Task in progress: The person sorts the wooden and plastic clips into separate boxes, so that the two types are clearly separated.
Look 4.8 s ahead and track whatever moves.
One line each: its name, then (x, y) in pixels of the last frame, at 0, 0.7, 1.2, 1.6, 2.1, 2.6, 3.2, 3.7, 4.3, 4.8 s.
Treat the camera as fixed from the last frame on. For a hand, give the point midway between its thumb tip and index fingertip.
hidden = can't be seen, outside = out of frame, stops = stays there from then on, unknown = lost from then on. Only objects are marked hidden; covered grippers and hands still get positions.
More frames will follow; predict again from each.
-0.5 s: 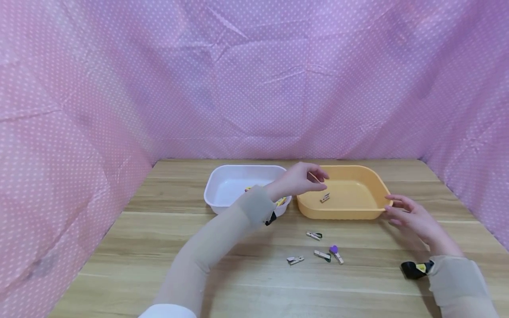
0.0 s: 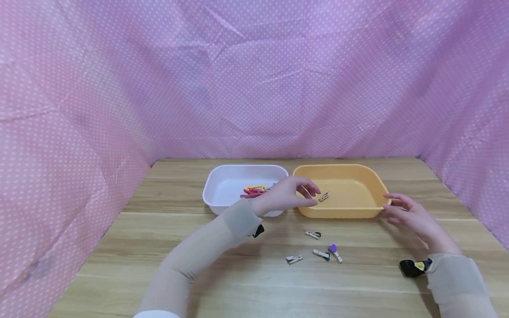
wooden clip with white heart: (294, 259) (294, 259) (294, 259) (294, 259) (294, 259) (297, 258) (298, 259) (300, 250) (299, 232) (304, 219)
left hand: (319, 201) (308, 223) (304, 241) (304, 251) (304, 259) (301, 266) (299, 265) (300, 254) (302, 235) (306, 221)

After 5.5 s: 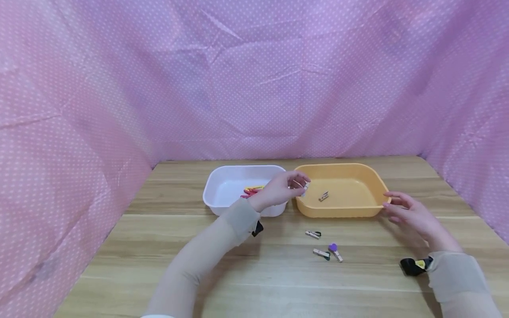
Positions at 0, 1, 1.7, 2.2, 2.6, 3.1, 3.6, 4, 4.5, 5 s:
wooden clip with white heart: (305, 187) (313, 172) (318, 202) stops
left hand: (307, 188) (316, 171) (316, 175) (317, 174) (319, 175) (319, 187) (312, 195) (311, 210) (319, 236) (320, 248)

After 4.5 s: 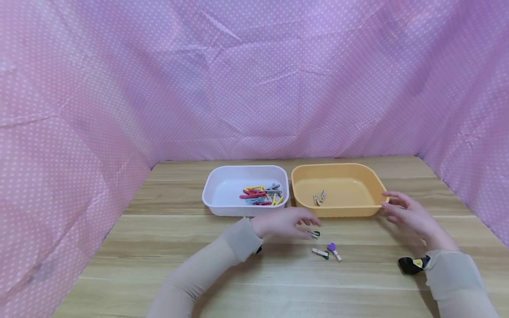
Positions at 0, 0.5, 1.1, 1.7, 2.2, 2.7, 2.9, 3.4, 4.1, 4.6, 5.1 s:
wooden clip with green heart: (313, 233) (313, 233) (313, 233) (308, 238) (307, 235) (310, 224) (309, 217) (305, 210) (299, 194) (302, 182) (311, 161)
left hand: (317, 235) (318, 246) (314, 248) (309, 245) (308, 241) (312, 230) (311, 223) (307, 215) (301, 199) (303, 186) (313, 164)

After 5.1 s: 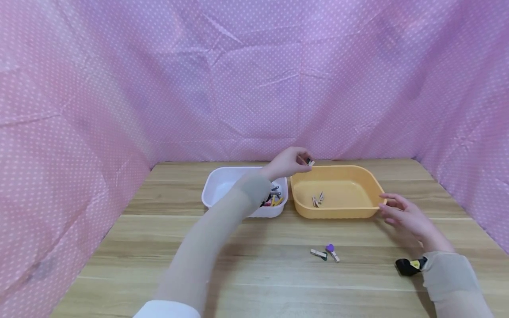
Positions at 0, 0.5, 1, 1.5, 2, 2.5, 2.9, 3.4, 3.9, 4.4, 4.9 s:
wooden clip with green heart: (310, 163) (315, 164) (313, 171) (314, 194) stops
left hand: (313, 165) (317, 167) (316, 175) (317, 173) (321, 173) (324, 182) (323, 191) (321, 203) (320, 215) (322, 237) (323, 248)

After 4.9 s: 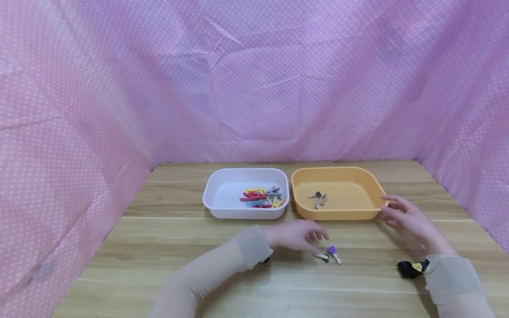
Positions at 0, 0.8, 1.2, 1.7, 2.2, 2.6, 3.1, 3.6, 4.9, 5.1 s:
wooden clip with green heart: (321, 256) (321, 256) (322, 256) (322, 256) (322, 258) (321, 252) (315, 237) (304, 218) (305, 178) (307, 174)
left hand: (324, 250) (325, 259) (325, 260) (324, 259) (323, 262) (323, 257) (317, 242) (304, 221) (305, 180) (307, 177)

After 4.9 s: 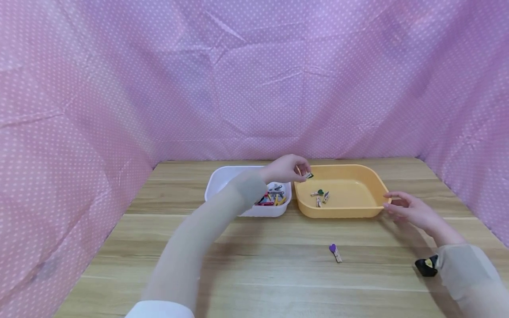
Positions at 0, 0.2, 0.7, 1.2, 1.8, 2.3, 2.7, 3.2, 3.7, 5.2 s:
wooden clip with green heart: (307, 176) (309, 172) (314, 182) (315, 201) stops
left hand: (307, 178) (309, 175) (314, 185) (315, 187) (322, 188) (324, 195) (325, 203) (328, 216) (332, 237) (331, 272)

